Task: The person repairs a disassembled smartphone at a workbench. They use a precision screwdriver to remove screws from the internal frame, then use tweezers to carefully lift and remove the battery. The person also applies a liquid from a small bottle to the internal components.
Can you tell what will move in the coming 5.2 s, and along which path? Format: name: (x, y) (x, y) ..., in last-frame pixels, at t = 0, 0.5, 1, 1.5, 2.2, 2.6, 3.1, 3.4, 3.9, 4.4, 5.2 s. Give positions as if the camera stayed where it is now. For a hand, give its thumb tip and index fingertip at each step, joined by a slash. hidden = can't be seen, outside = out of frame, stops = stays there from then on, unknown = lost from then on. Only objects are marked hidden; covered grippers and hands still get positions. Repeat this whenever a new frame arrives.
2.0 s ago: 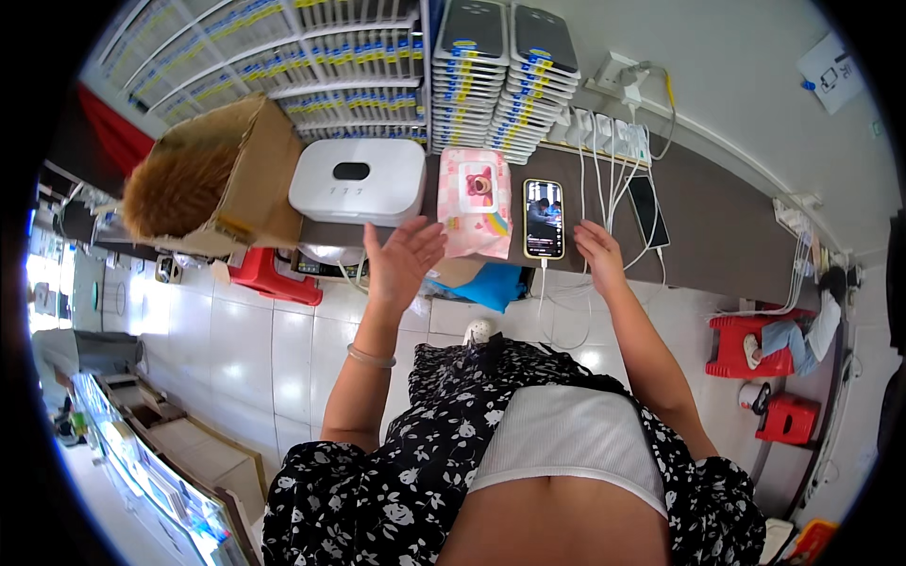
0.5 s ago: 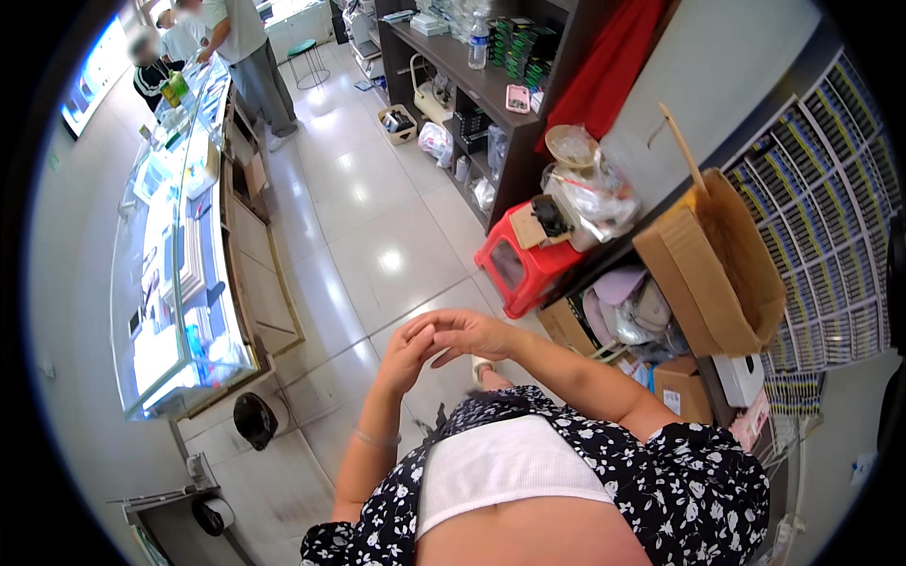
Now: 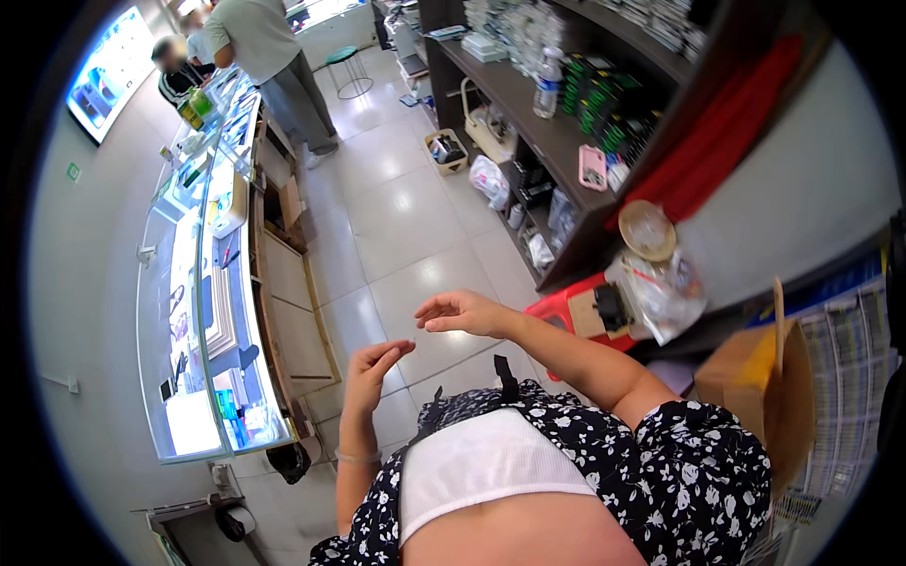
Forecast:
left hand: (396, 349)/(407, 343) (299, 226)/(309, 222) (350, 131)/(358, 130) (335, 78)/(340, 79) (337, 34)/(340, 35) (334, 28)/(336, 29) (357, 8)/(356, 10) (374, 9)/(374, 10) (408, 9)/(411, 8) outside outside
right hand: (426, 326)/(415, 322) (377, 193)/(374, 195) (443, 119)/(442, 124) (391, 56)/(387, 61) (383, 30)/(383, 34) (356, 19)/(356, 23) (378, 12)/(379, 16) (390, 9)/(392, 11) (398, 9)/(402, 10) outside outside

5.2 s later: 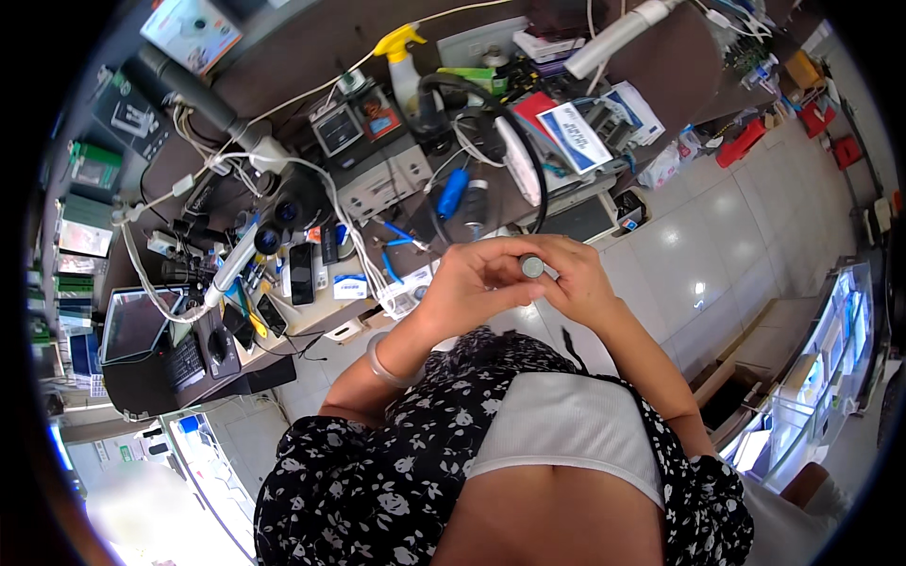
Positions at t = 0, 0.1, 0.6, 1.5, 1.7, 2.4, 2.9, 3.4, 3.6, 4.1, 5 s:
gray precision screwdriver: (534, 267) (581, 251) (426, 270) (297, 289) (285, 285) (257, 275) (255, 275) (266, 278) hidden hidden hidden
gray precision screwdriver: hidden hidden hidden hidden hidden (235, 289) (236, 291) (278, 296) (296, 297) (537, 260) (805, 220)
left hand: (531, 285)/(538, 251) (584, 269)/(592, 248) (679, 257)/(672, 263) (277, 288)/(282, 286) (277, 296)/(272, 290) (242, 290)/(228, 284) (244, 291)/(227, 286) (266, 308)/(262, 303) (303, 297)/(302, 294) (534, 272)/(539, 252) (806, 223)/(808, 217)
right hand: (528, 271)/(514, 244) (580, 255)/(571, 227) (649, 263)/(645, 245) (302, 294)/(301, 281) (290, 279)/(287, 269) (258, 286)/(253, 274) (256, 287)/(252, 273) (280, 285)/(276, 277) (302, 302)/(307, 291) (538, 281)/(544, 271) (802, 223)/(802, 224)

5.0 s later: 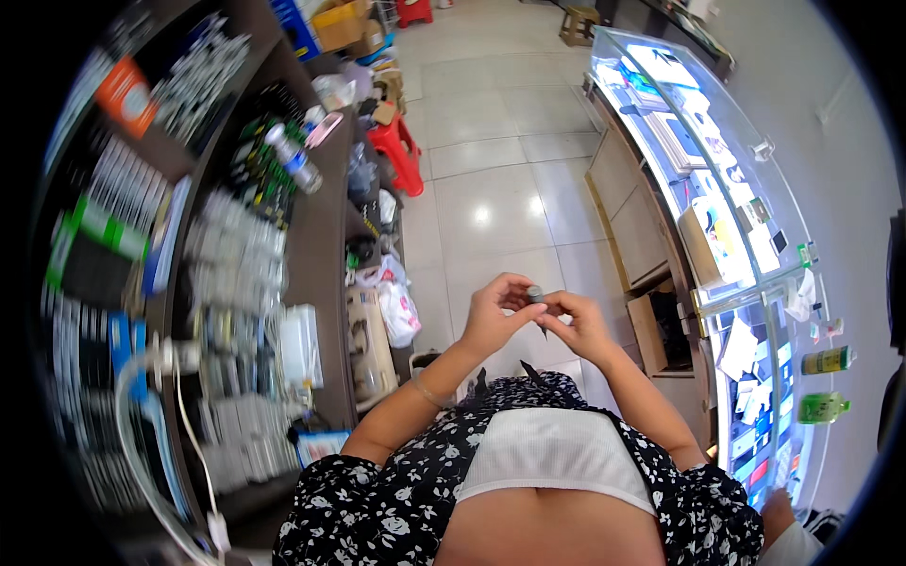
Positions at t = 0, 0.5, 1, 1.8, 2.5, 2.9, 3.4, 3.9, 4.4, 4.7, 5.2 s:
gray precision screwdriver: (537, 300) (545, 93) (535, 20) outside outside outside outside outside outside outside outside
left hand: (541, 308)/(533, 285) (529, 113)/(530, 110) (522, 31)/(525, 33) outside outside outside outside outside stops
right hand: (537, 318)/(539, 308) (537, 95)/(545, 79) (526, 20)/(533, 8) outside outside outside outside outside outside outside outside

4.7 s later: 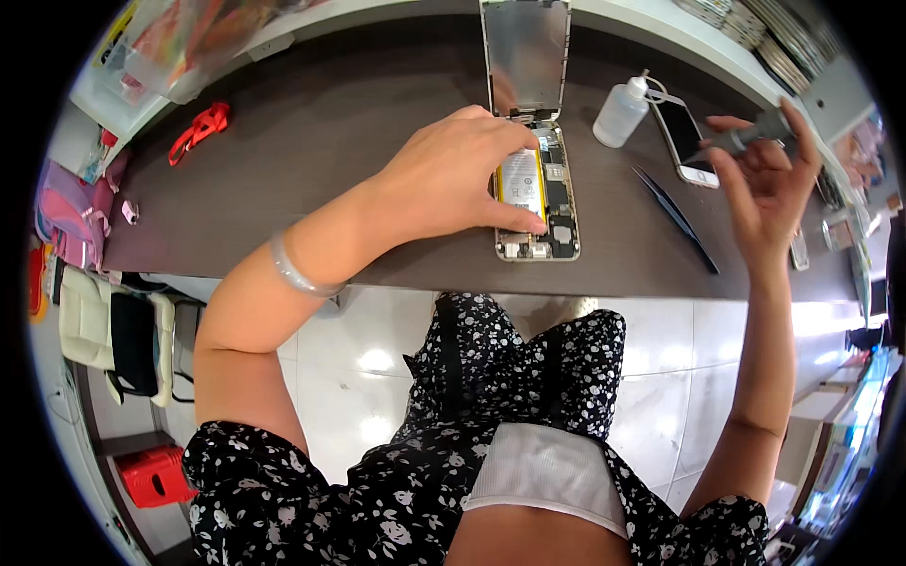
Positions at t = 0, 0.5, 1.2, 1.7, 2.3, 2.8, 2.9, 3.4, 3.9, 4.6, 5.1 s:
gray precision screwdriver: (746, 136) (642, 116) (608, 116) (605, 123) (600, 114) (599, 113) (601, 113) (615, 113) (606, 120) (598, 112) (600, 111)
left hand: (525, 227)/(526, 147) (560, 257)/(548, 175) (529, 281)/(530, 188) (529, 282)/(536, 188) stops
right hand: (708, 153)/(768, 96) (607, 149)/(656, 65) (575, 152)/(626, 61) (574, 161)/(623, 71) (581, 155)/(612, 59) (588, 153)/(616, 58) (586, 153)/(616, 58) (591, 148)/(632, 57) (576, 154)/(618, 62) (578, 158)/(614, 58) (594, 149)/(618, 54)

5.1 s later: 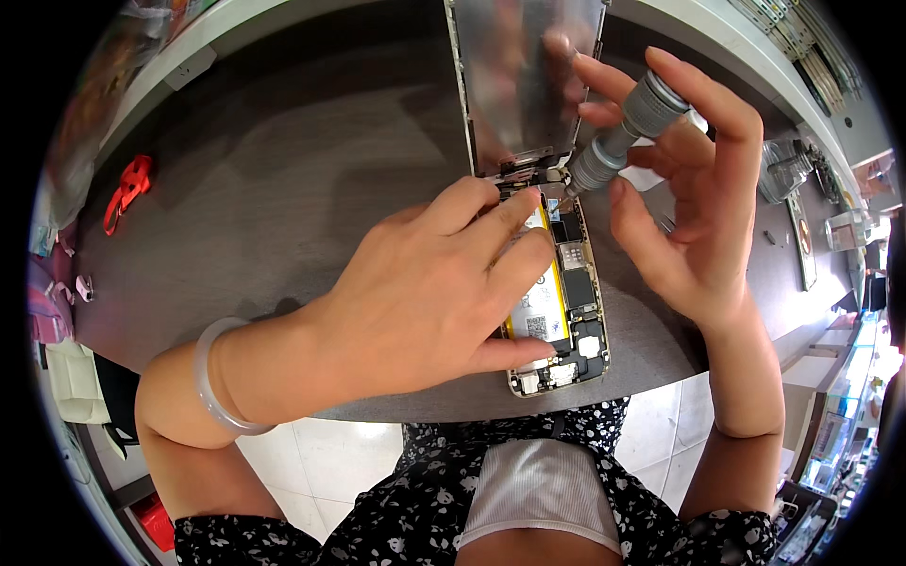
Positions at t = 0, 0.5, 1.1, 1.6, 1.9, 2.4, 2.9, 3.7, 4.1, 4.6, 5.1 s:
gray precision screwdriver: (623, 136) (628, 141) (660, 147) (653, 153) (664, 158) (642, 165) (662, 175) (698, 235) (680, 210) (641, 170) (611, 152)
left hand: (522, 349)/(532, 238) (522, 352)/(537, 239) (528, 355)/(546, 229) (534, 359)/(537, 240) (534, 363)/(540, 238) (527, 365)/(541, 232) (523, 362)/(534, 234) (532, 362)/(538, 236) (530, 361)/(536, 233) (522, 353)/(538, 234) (537, 340)/(547, 231)
right hand: (609, 187)/(656, 52) (599, 188)/(648, 39) (618, 192)/(710, 40) (618, 198)/(704, 58) (627, 201)/(719, 69) (601, 210)/(697, 68) (626, 216)/(722, 96) (647, 265)/(728, 197) (636, 233)/(705, 156) (601, 198)/(621, 143) (603, 173)/(608, 147)

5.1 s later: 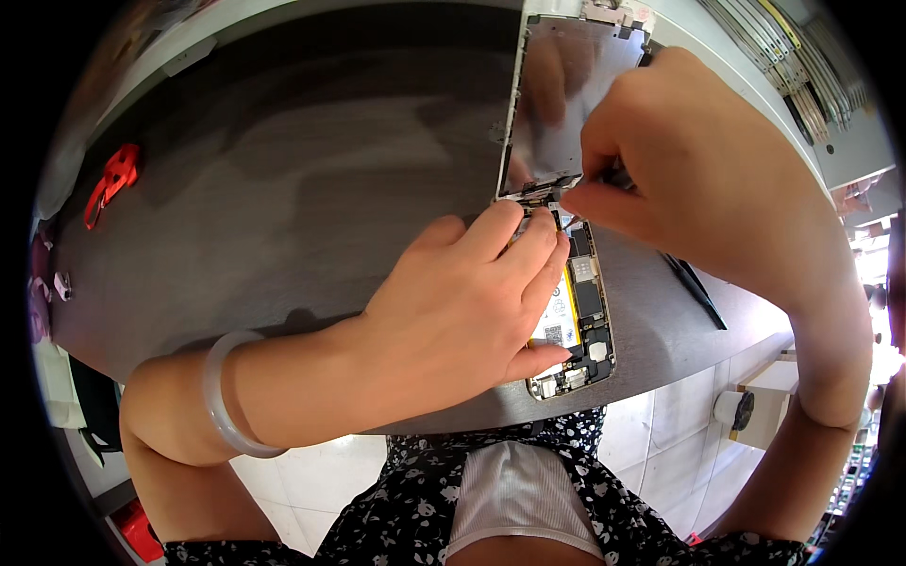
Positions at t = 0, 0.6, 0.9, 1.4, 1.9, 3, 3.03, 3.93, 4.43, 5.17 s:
gray precision screwdriver: (617, 177) (617, 183) (620, 190) (625, 201) (640, 216) (612, 220) (612, 218) (685, 280) (747, 266) (655, 300)
small silver metal cover plate: (566, 216) (566, 216) (566, 216) (566, 216) (566, 216) (569, 214) (569, 214) (664, 253) (735, 259) (746, 266)
left hand: (533, 349)/(546, 246) (529, 347)/(544, 244) (533, 352)/(545, 248) (528, 349)/(544, 246) (527, 348)/(543, 246) (521, 357)/(546, 244) (520, 357)/(546, 244) (499, 361)/(540, 250) stops
right hand: (608, 195)/(615, 173) (615, 215)/(615, 169) (642, 212)/(644, 171) (632, 231)/(636, 176) (642, 235)/(631, 192) (581, 237)/(584, 196) (583, 236)/(586, 197) (664, 281)/(676, 252) (732, 268)/(737, 254) (649, 313)/(666, 291)

